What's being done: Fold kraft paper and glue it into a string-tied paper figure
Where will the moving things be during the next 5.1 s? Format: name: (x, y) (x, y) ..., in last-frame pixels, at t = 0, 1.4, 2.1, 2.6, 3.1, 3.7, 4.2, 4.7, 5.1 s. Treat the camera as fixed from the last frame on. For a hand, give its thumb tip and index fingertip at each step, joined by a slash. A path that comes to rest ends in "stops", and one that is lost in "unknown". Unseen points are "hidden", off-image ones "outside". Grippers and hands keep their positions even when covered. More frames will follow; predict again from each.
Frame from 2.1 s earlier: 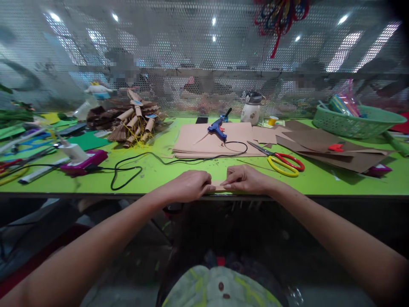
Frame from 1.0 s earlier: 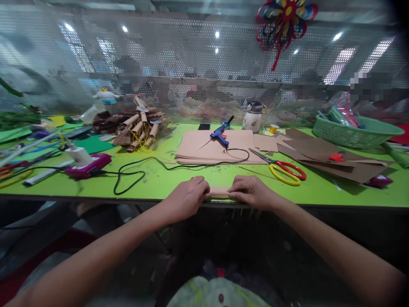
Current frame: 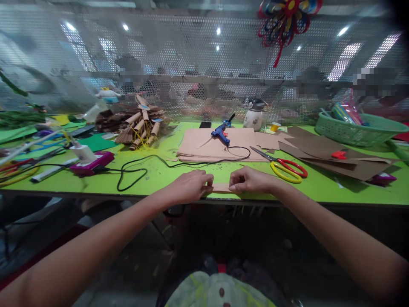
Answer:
left hand: (211, 188)/(209, 188) (210, 191)/(208, 193) (202, 198)/(209, 189) (213, 199)/(221, 194) (216, 194)/(216, 195) (217, 180)/(218, 182) (218, 182)/(217, 184) (216, 185)/(213, 188) (215, 186)/(211, 189)
right hand: (233, 191)/(232, 191) (231, 190)/(229, 188) (236, 192)/(223, 192) (244, 192)/(229, 189) (233, 194)/(232, 194) (232, 179)/(227, 181) (227, 187)/(229, 189) (225, 189)/(228, 191) (229, 190)/(231, 193)

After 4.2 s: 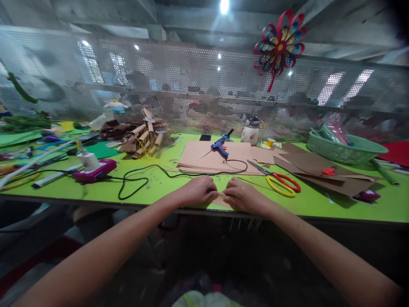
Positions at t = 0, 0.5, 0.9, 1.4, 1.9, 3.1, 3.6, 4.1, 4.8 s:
left hand: (217, 193)/(216, 195) (216, 196)/(213, 199) (214, 196)/(210, 200) (204, 199)/(215, 201) (206, 206)/(217, 205) (214, 203)/(209, 203) (214, 202)/(211, 206) (213, 202)/(210, 207) (220, 204)/(217, 209)
right hand: (226, 198)/(228, 200) (224, 200)/(226, 202) (227, 201)/(229, 204) (238, 204)/(226, 204) (236, 211)/(225, 207) (237, 219)/(228, 204) (229, 207)/(227, 202) (231, 204)/(230, 209) (227, 207)/(225, 209)

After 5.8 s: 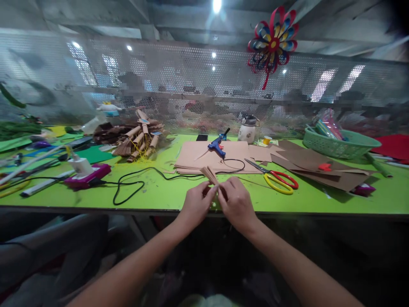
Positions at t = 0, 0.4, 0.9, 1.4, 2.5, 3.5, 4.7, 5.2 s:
pleated kraft paper strip: (213, 180) (215, 188) (222, 199) (221, 199) (223, 201) (223, 202) (221, 201) (221, 187)
left hand: (217, 188)/(217, 189) (217, 189)/(210, 199) (223, 201)/(219, 204) (222, 200)/(219, 202) (214, 201)/(213, 206) (207, 205)/(218, 206) (196, 206)/(221, 203) (214, 190)/(222, 188)
right hand: (219, 189)/(218, 192) (218, 198)/(215, 198) (226, 199)/(227, 204) (223, 201)/(227, 206) (228, 202)/(230, 205) (237, 206)/(229, 206) (240, 204)/(229, 205) (237, 183)/(230, 183)

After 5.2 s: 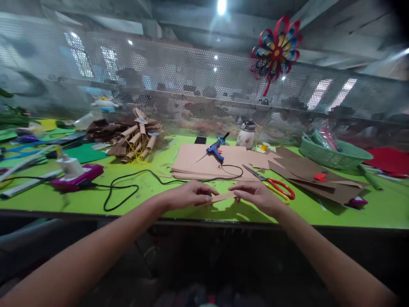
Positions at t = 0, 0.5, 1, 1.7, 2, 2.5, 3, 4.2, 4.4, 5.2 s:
pleated kraft paper strip: (221, 198) (224, 168) (220, 159) (219, 166) (211, 159) (204, 151) (206, 153) (212, 158) stops
red and yellow handled scissors: (272, 184) (272, 184) (272, 184) (265, 183) (270, 186) (251, 184) (238, 178) stops
left hand: (213, 201)/(221, 198) (221, 158)/(228, 163) (230, 161)/(232, 165) (225, 165)/(226, 168) (217, 157)/(218, 158) (207, 148)/(211, 148) (212, 151)/(214, 150) (217, 158)/(219, 159) stops
right hand: (237, 194)/(230, 193) (240, 167)/(236, 168) (234, 167)/(230, 171) (279, 192)/(268, 181) (279, 192)/(268, 183) (248, 191)/(238, 179) (231, 182)/(230, 178) (229, 182)/(228, 171) stops

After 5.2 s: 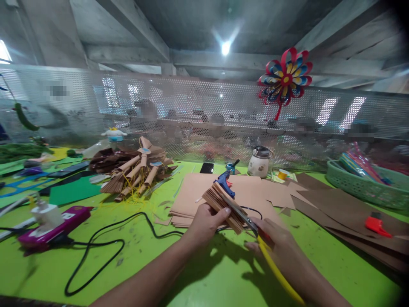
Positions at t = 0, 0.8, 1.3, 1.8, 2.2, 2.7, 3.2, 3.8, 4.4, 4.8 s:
pleated kraft paper strip: (224, 207) (230, 215) (226, 215) (231, 231) (232, 248) (242, 251) (242, 221) (241, 217) (236, 219) (236, 219)
red and yellow handled scissors: (261, 240) (259, 240) (270, 221) (300, 231) stops
left hand: (234, 210)/(235, 208) (240, 217)/(243, 216) (234, 213)/(237, 214) (232, 228)/(244, 243) (236, 247)/(245, 275) (249, 243)/(256, 266) (243, 227)/(241, 231) (241, 222)/(238, 229) (238, 224)/(231, 234) (236, 222)/(228, 232)
right hand: (249, 242)/(245, 220) (247, 238)/(244, 224) (266, 222)/(264, 211) (274, 215)/(266, 205) (247, 248)/(229, 215) (253, 241)/(252, 239) (247, 227)/(240, 220) (244, 218)/(240, 224) (240, 218)/(238, 222) (243, 214)/(245, 220)

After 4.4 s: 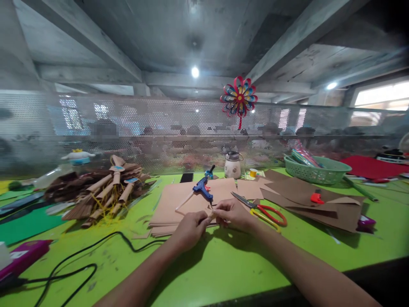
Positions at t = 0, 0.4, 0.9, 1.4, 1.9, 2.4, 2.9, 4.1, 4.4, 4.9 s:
pleated kraft paper strip: (212, 215) (212, 215) (208, 219) (212, 225) (212, 222) (211, 224) (213, 227) (213, 222) (212, 219) (214, 219)
left hand: (213, 218)/(208, 230) (211, 217)/(207, 229) (209, 218)/(205, 226) (212, 225)/(206, 235) (209, 224)/(205, 233) (209, 225)/(204, 232) (214, 229)/(213, 237) (207, 222)/(203, 228) (204, 217)/(198, 224) (207, 218)/(203, 224)
right hand: (214, 212)/(214, 217) (216, 208)/(219, 214) (213, 219)/(213, 226) (216, 226)/(220, 230) (219, 223)/(223, 231) (220, 224)/(223, 229) (218, 230)/(217, 234) (225, 218)/(223, 225) (227, 214)/(227, 220) (230, 212)/(229, 218)

